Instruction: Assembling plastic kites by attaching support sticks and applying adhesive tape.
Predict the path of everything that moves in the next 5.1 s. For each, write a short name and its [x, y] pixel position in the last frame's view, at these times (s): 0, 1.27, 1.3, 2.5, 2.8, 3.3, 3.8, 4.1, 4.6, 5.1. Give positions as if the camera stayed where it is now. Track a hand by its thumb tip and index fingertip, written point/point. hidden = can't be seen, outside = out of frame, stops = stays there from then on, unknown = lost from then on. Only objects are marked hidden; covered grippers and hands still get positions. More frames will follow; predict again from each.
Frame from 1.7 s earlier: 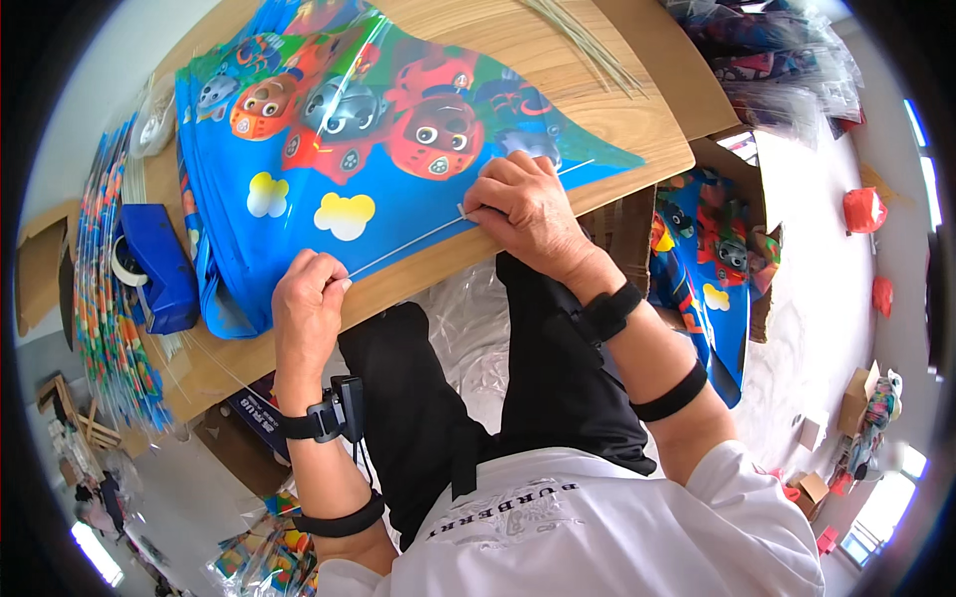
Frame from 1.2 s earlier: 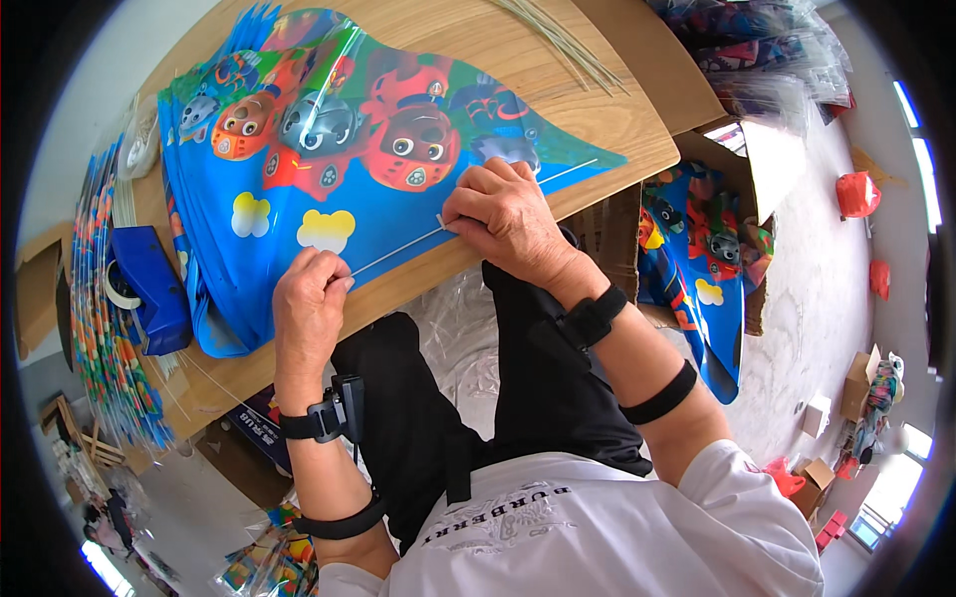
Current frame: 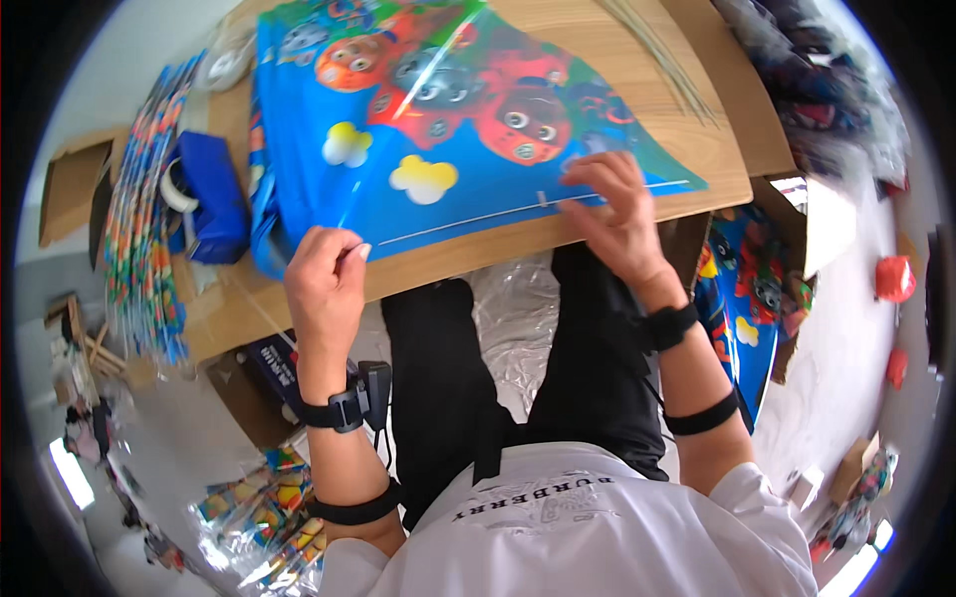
long pale plain rod: [257, 310] [240, 329] [230, 328] [291, 393] [294, 388] [276, 364] [261, 325] stops
long strip of clear tape: hidden hidden hidden [202, 299] [305, 381] [303, 362] [281, 372] [293, 366] [298, 360] [302, 360]
left hand: [361, 251]/[354, 249] [304, 333]/[299, 338] [310, 344]/[304, 350] [229, 325]/[233, 333] [386, 480]/[387, 482] [380, 504]/[377, 503] [383, 500]/[379, 499] [386, 485]/[383, 484] [393, 475]/[391, 474] [394, 472]/[392, 472]
right hand: [571, 203]/[574, 186] [322, 342]/[327, 333] [318, 347]/[323, 337] [300, 363]/[308, 369] [295, 356]/[303, 359] [293, 350]/[301, 351] [225, 228]/[224, 234] [225, 234]/[228, 237] [218, 234]/[225, 237] [226, 238]/[229, 240]

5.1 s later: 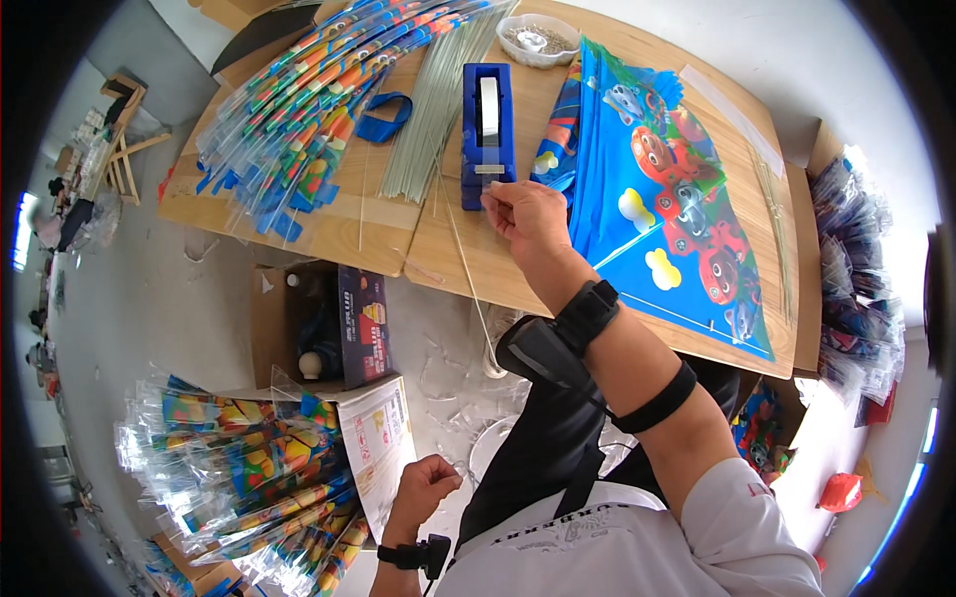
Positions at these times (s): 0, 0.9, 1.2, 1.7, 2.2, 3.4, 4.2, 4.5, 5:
long strip of clear tape: [476, 336] [633, 387] [682, 362] [692, 332] [688, 328] [681, 328] [679, 330] [678, 329] [685, 328]
left hand: [459, 480]/[454, 480] [478, 418]/[477, 415] [562, 347]/[560, 348] [590, 298]/[585, 301] [583, 281]/[579, 286] [593, 284]/[587, 280] [577, 285]/[564, 273] [561, 273]/[557, 267] [458, 155]/[454, 155]
right hand: [491, 183]/[494, 188] [746, 357]/[752, 361] [768, 374]/[772, 377] [763, 355]/[764, 359] [760, 355]/[761, 361] [760, 351]/[761, 362] [762, 351]/[763, 365] [769, 358]/[771, 359] [660, 351]/[666, 350]

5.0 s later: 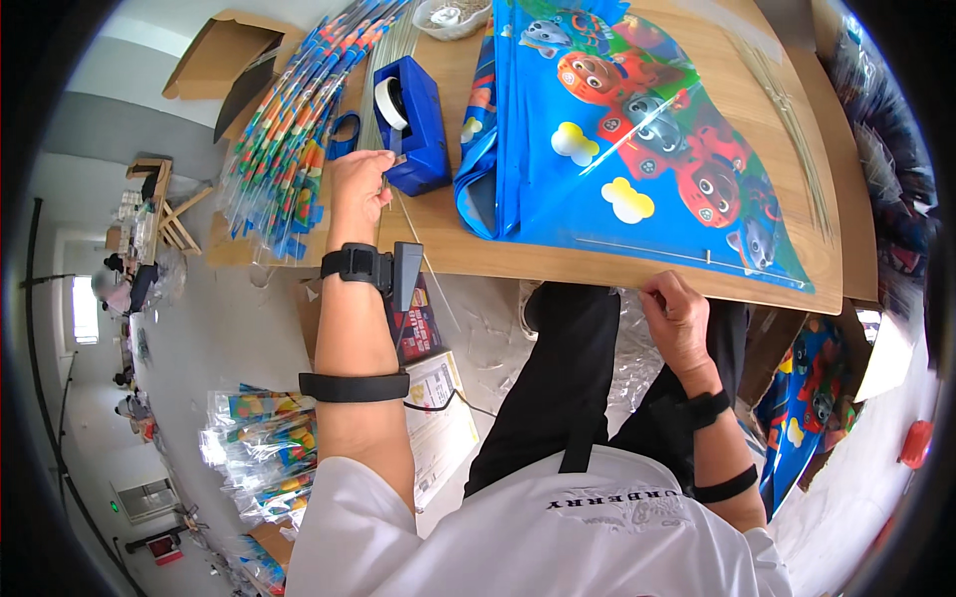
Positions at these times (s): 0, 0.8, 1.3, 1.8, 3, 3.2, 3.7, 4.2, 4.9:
short piece of clear tape: hidden hidden [397, 161] [397, 184] [713, 249] [715, 249] [710, 243] [707, 227] [690, 245]
left hand: [388, 153]/[387, 153] [418, 182]/[415, 188] [389, 153]/[368, 141] [395, 183]/[381, 187] [696, 241]/[691, 240] [698, 240]/[694, 240] [704, 240]/[698, 241] [716, 239]/[705, 226] [670, 226]/[681, 250]
right hand: [649, 294]/[654, 292] [648, 290]/[655, 289] [648, 291]/[655, 291] [647, 292]/[653, 291] [729, 310]/[736, 310] [732, 301]/[738, 301] [725, 298]/[730, 277] [715, 300]/[719, 275] [707, 304]/[718, 275]

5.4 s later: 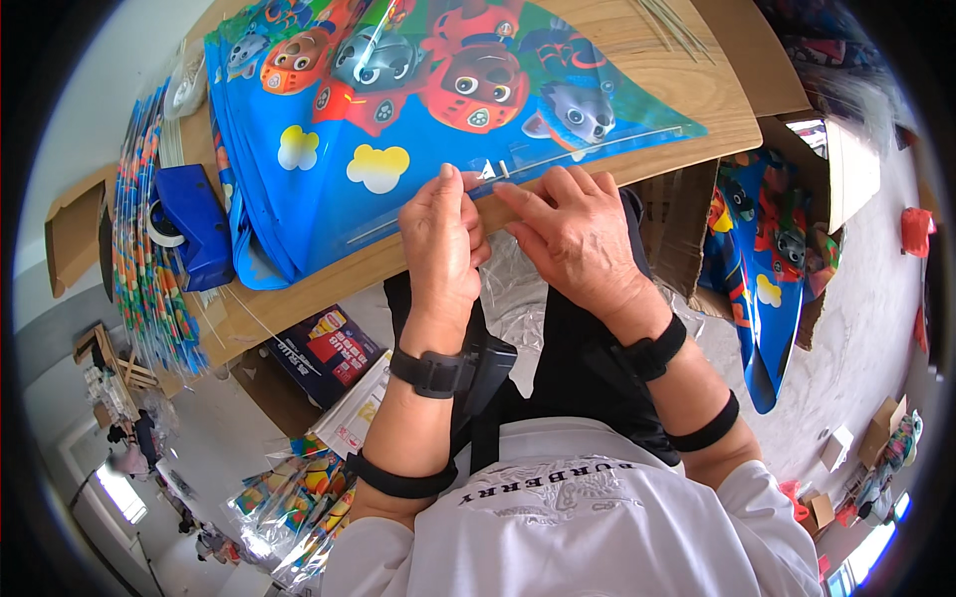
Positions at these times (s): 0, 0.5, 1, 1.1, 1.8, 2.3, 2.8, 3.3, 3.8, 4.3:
blue cartoon-printed kite sheet: [448, 119] [448, 119] [448, 119] [448, 119] [445, 107] [490, 49] [303, 108] hidden hidden hidden
thin support stick with white connector: hidden hidden hidden hidden hidden hidden outside [453, 103] [522, 179] [505, 174]
left hand: [445, 163]/[481, 180] [459, 187]/[449, 161] [503, 223]/[478, 157] [502, 223]/[476, 156] [481, 209]/[448, 146] [410, 132]/[398, 127] [249, 145]/[236, 138] [489, 194]/[482, 202] [387, 245]/[386, 241] [376, 238]/[369, 233]
right hand: [524, 223]/[510, 194] [524, 225]/[509, 194] [539, 220]/[521, 198] [562, 204]/[549, 188] [661, 107]/[668, 106] [685, 35]/[688, 36] [648, 40]/[657, 51] [506, 246]/[511, 250] [552, 156]/[545, 140] [534, 162]/[538, 159]

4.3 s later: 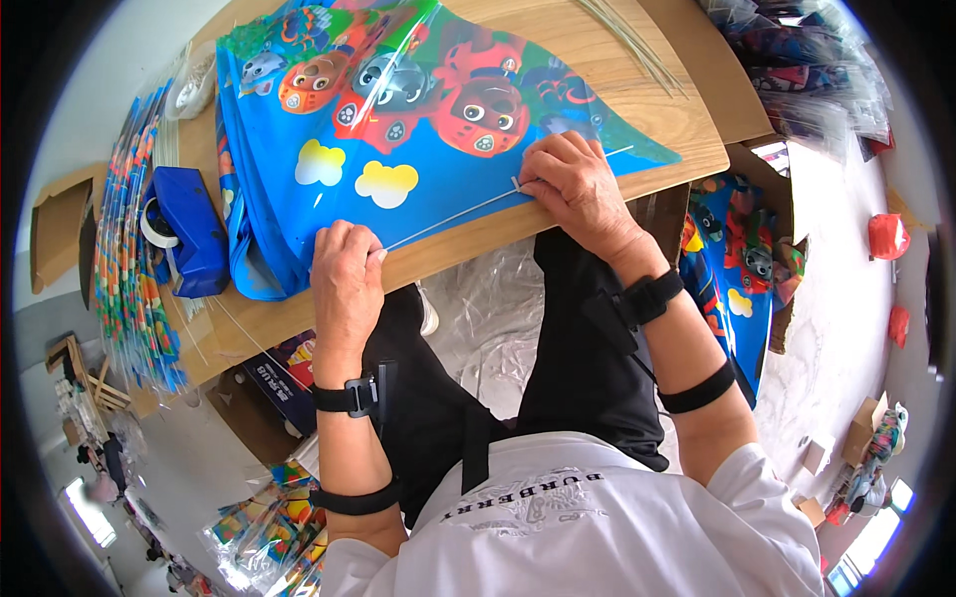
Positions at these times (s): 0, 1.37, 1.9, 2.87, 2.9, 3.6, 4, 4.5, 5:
thin support stick with white connector: [511, 193] [531, 190] [525, 189] [523, 190] [525, 190] [462, 219] stops
long pale plain rod: [249, 337] [249, 337] [249, 337] [249, 337] [249, 337] [270, 340] [277, 388] [286, 392] [294, 419]
left hand: [378, 253]/[373, 248] [396, 230]/[391, 229] [401, 231]/[397, 224] [402, 229]/[397, 223] [401, 229]/[396, 223] [294, 343]/[298, 352] [358, 433]/[360, 439] [188, 260]/[193, 258] [209, 332]/[213, 332]
right hand: [531, 186]/[536, 183] [514, 194]/[516, 191] [524, 193]/[526, 188] [521, 193]/[528, 185] [521, 193]/[528, 185] [365, 332]/[371, 325] [306, 406]/[317, 406] [327, 410]/[337, 416] [330, 421]/[338, 424]

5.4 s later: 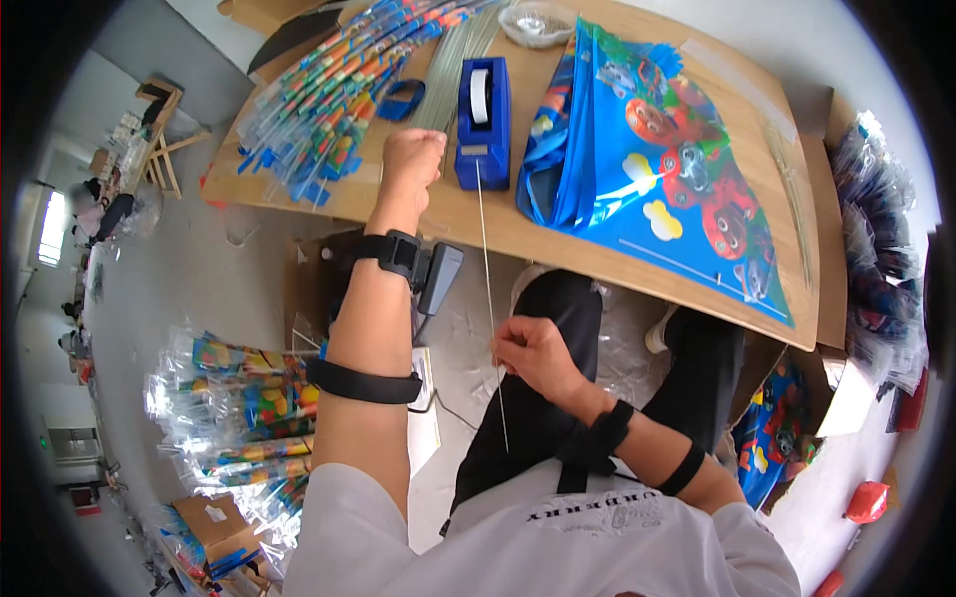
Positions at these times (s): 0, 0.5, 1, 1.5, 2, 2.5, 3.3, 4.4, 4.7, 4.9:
long pale plain rod: [490, 306] [477, 288] [448, 241] [472, 222] stops
left hand: [445, 139]/[447, 137] [413, 166]/[418, 198] [465, 266]/[469, 270] [469, 219]/[453, 213] [493, 176]/[460, 153] [491, 92]/[476, 96] [485, 85]/[471, 94] [473, 77]/[459, 81] [483, 84]/[470, 83] [476, 78]/[469, 79]
right hand: [492, 343]/[496, 352] [485, 328]/[489, 335] [489, 227]/[491, 230] [485, 89]/[511, 99] [488, 91]/[501, 98] [502, 99]/[513, 83] [490, 134]/[502, 68] [484, 135]/[502, 76] [476, 126]/[500, 71] [470, 138]/[501, 69]

